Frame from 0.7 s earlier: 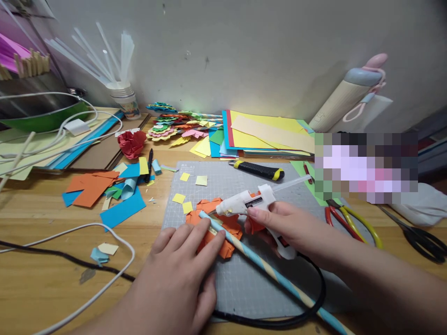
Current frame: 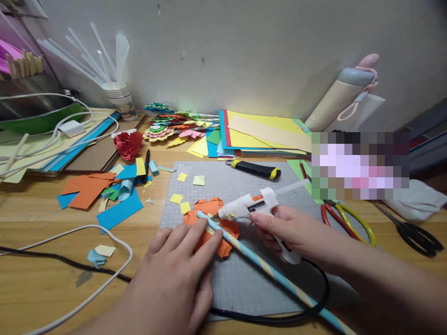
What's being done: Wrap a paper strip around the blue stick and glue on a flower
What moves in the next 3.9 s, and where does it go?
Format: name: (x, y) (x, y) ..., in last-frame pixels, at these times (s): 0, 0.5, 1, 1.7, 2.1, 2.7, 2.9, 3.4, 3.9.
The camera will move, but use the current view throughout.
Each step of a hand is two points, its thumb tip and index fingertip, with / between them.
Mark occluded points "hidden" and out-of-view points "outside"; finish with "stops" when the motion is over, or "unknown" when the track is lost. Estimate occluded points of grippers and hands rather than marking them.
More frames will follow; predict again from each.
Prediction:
white hot glue gun: (257, 205) (258, 205) (267, 209) (269, 210) (275, 213) (290, 217) (291, 209) (298, 221) (309, 219)
orange paper flower on a blue striped stick: (223, 234) (223, 234) (223, 234) (224, 234) (224, 233) (223, 234) (223, 234) (226, 238) (225, 249)
left hand: (197, 270)/(222, 236) (198, 270)/(223, 238) (197, 269)/(223, 238) (200, 267)/(223, 237) (200, 267)/(222, 237) (200, 267)/(223, 238) (203, 266)/(222, 238) (197, 247)/(213, 227) (238, 305)/(233, 314)
right hand: (243, 214)/(268, 239) (245, 211)/(258, 236) (253, 216)/(279, 246) (255, 218)/(273, 241) (262, 220)/(271, 245) (275, 237)/(269, 243) (274, 221)/(284, 246) (288, 221)/(277, 243) (310, 221)/(273, 223)

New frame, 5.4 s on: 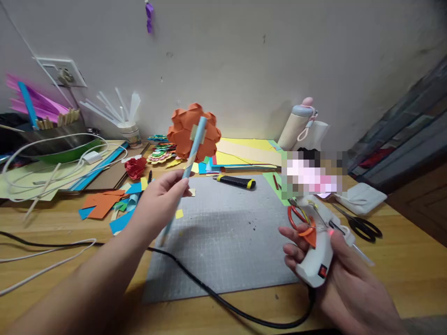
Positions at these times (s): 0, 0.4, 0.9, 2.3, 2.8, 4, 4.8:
white hot glue gun: (318, 228) (302, 198) (264, 193) (245, 192) (246, 194) (260, 218) (275, 224)
orange paper flower on a blue striped stick: (192, 154) (217, 230) (213, 228) (211, 226) (212, 228) (186, 224) (186, 223)
left hand: (192, 179)/(195, 182) (189, 244)/(193, 254) (191, 235)/(195, 222) (217, 224)/(220, 215) (219, 228)/(221, 225) (188, 227)/(187, 212) (191, 225)/(189, 211)
right hand: (328, 227)/(301, 227) (298, 204)/(289, 200) (246, 216)/(249, 210) (232, 216)/(225, 200) (234, 221)/(227, 205) (248, 235)/(240, 229) (264, 250)/(254, 230)

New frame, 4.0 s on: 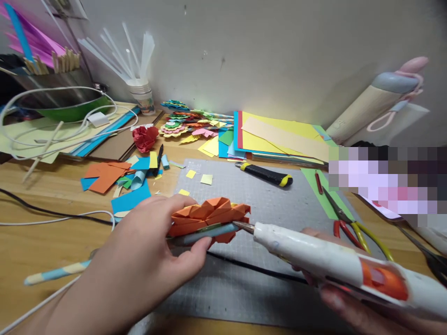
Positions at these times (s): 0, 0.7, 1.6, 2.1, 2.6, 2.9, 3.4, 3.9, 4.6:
white hot glue gun: (342, 265) (344, 263) (349, 253) (348, 253) (353, 261) (357, 266) (374, 241) (300, 231) (306, 208)
orange paper flower on a blue striped stick: (199, 231) (199, 228) (201, 240) (199, 236) (199, 232) (201, 233) (202, 236) (218, 252) (225, 226)
left hand: (203, 236)/(201, 212) (206, 235)/(205, 211) (200, 239)/(199, 224) (199, 236)/(199, 227) (204, 228)/(204, 206) (205, 230)/(205, 209) (206, 233)/(207, 205) (223, 257)/(227, 224) (203, 235)/(205, 234)
right hand: (310, 287)/(293, 268) (317, 296)/(300, 258) (328, 289)/(306, 279) (327, 289)/(308, 277) unknown

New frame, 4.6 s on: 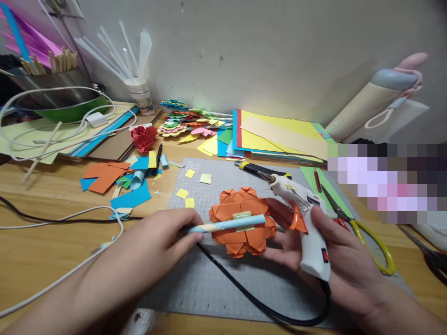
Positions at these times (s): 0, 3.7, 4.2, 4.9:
white hot glue gun: (304, 207) (343, 220) (297, 209) (267, 212)
orange paper flower on a blue striped stick: (223, 225) (223, 205) (234, 192) (196, 173)
left hand: (202, 234)/(204, 233) (202, 221)/(198, 214) (204, 213)/(203, 226) (191, 191)/(202, 189)
right hand: (308, 202)/(281, 189) (320, 228)/(307, 230) (282, 216)/(279, 225) (268, 217)/(284, 233)

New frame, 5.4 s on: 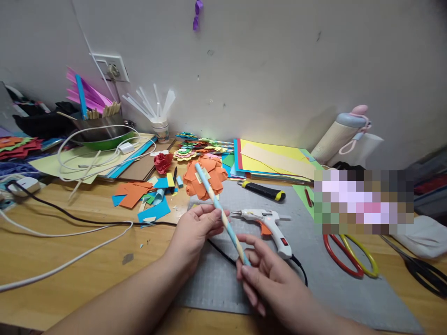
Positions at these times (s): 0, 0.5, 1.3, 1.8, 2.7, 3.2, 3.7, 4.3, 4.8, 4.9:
orange paper flower on a blue striped stick: (213, 195) (208, 202) (224, 214) (225, 214) (225, 215) (236, 203) (237, 203) (233, 205) stops
left hand: (225, 209)/(221, 211) (190, 190)/(196, 182) (208, 202)/(215, 189) (208, 202)/(216, 190) (207, 204)/(215, 194) (196, 194)/(205, 192) (209, 200)/(202, 198) (223, 206)/(217, 213) stops
right hand: (239, 264)/(233, 241) (251, 265)/(239, 240) (259, 268)/(242, 231) (257, 266)/(240, 231) (257, 270)/(237, 239) (259, 242)/(250, 237) (258, 238)/(246, 235) (257, 242)/(243, 230) stops

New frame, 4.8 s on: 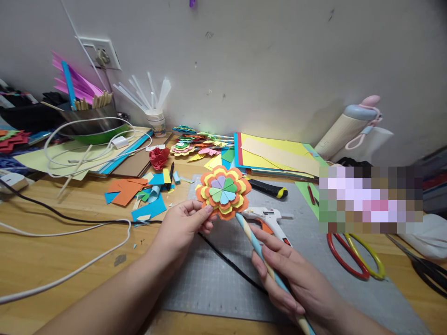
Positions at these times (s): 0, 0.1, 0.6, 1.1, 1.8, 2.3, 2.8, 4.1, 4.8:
left hand: (220, 207)/(212, 213) (219, 207)/(211, 213) (202, 202)/(197, 188) (187, 196)/(197, 221) (223, 224)/(223, 221) (231, 217)/(230, 218) (225, 214)/(226, 214) (229, 226)/(238, 223) (207, 213)/(211, 217)
right hand: (260, 246)/(244, 229) (260, 246)/(244, 230) (261, 246)/(244, 231) (264, 243)/(249, 230) (268, 249)/(252, 236) (265, 251)/(249, 239) (266, 249)/(248, 238) (249, 260)/(237, 238) (264, 253)/(248, 249)

